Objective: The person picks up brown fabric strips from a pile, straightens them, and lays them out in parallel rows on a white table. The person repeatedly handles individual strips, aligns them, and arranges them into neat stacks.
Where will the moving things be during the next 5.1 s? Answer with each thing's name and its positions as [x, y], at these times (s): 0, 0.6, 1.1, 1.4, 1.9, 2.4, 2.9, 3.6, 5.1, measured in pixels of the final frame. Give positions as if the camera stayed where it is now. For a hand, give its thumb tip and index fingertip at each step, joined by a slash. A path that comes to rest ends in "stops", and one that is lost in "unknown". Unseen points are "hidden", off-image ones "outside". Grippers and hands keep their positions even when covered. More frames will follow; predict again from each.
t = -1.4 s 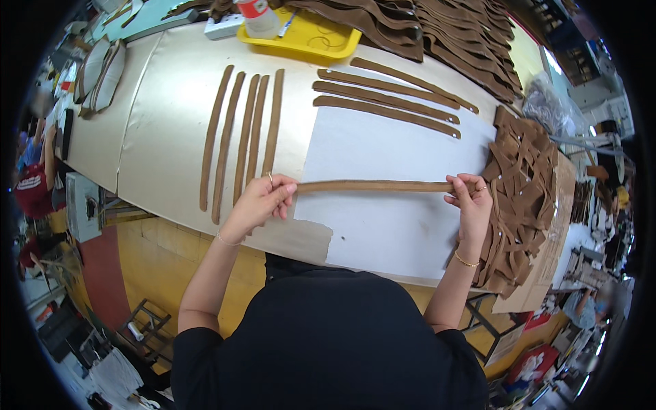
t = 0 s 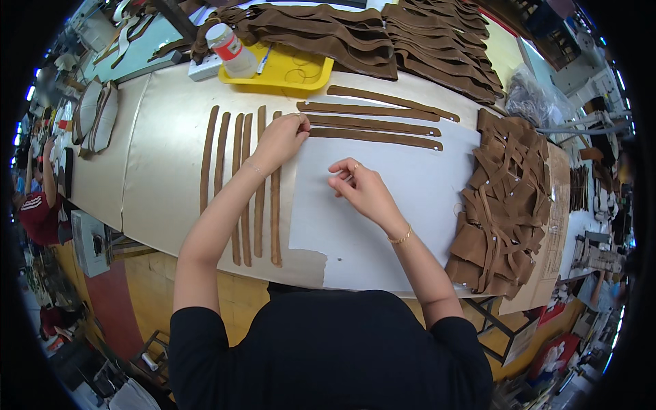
brown fabric strip: [374, 136] [360, 154] [217, 162] [222, 164] [239, 157] stops
brown fabric strip: [371, 123] [371, 123] [371, 123] [371, 123] [371, 123] [371, 125] [387, 128] [267, 147] [225, 184]
brown fabric strip: [369, 110] [369, 110] [369, 110] [369, 110] [369, 110] [369, 110] [369, 110] [369, 110] [387, 112]
left hand: [306, 136]/[304, 130] [328, 172]/[335, 152] [163, 105]/[168, 104] [181, 116]/[180, 119] [289, 118]/[286, 107] [305, 127]/[299, 118] [343, 140]/[338, 125] [169, 125]/[168, 105] [328, 133]/[328, 128]
right hand: [331, 180]/[330, 176] [362, 153]/[358, 137] [299, 203]/[297, 202] [288, 195]/[284, 190] [330, 157]/[334, 146] [343, 169]/[343, 159] [343, 142]/[349, 116] [337, 185]/[327, 175] [338, 179]/[329, 181]

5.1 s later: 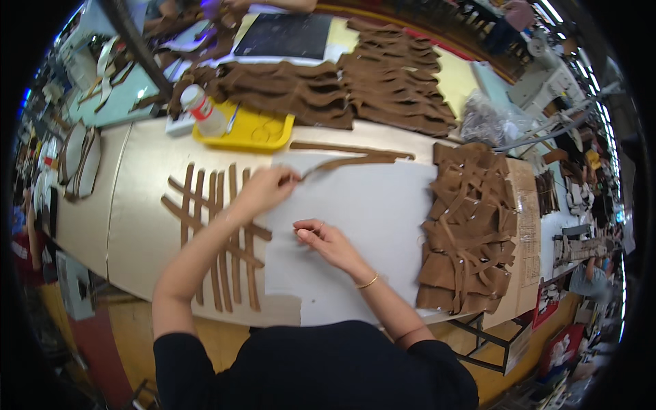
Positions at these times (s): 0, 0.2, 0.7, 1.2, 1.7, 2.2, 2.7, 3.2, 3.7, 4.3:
brown fabric strip: [343, 161] [358, 198] [345, 233] [232, 241] [200, 262] [186, 254] stops
brown fabric strip: [353, 150] [353, 150] [353, 150] [353, 150] [353, 150] [353, 150] [359, 149] [354, 192] [282, 209] [229, 187]
left hand: [291, 186]/[291, 182] [309, 232]/[301, 226] [351, 195]/[363, 202] [183, 184]/[190, 183] [150, 207]/[150, 203] [303, 153]/[309, 138] [310, 149]/[314, 142] [364, 180]/[369, 178] [243, 165]/[241, 158] [190, 151]/[189, 157]
right hand: [303, 228]/[296, 230] [319, 220]/[301, 228] [334, 269]/[326, 274] [289, 274]/[286, 280] [254, 296]/[266, 294] [280, 288]/[292, 286] [310, 258]/[310, 252] [353, 199]/[345, 193] [314, 250]/[308, 252] [285, 219]/[285, 214]

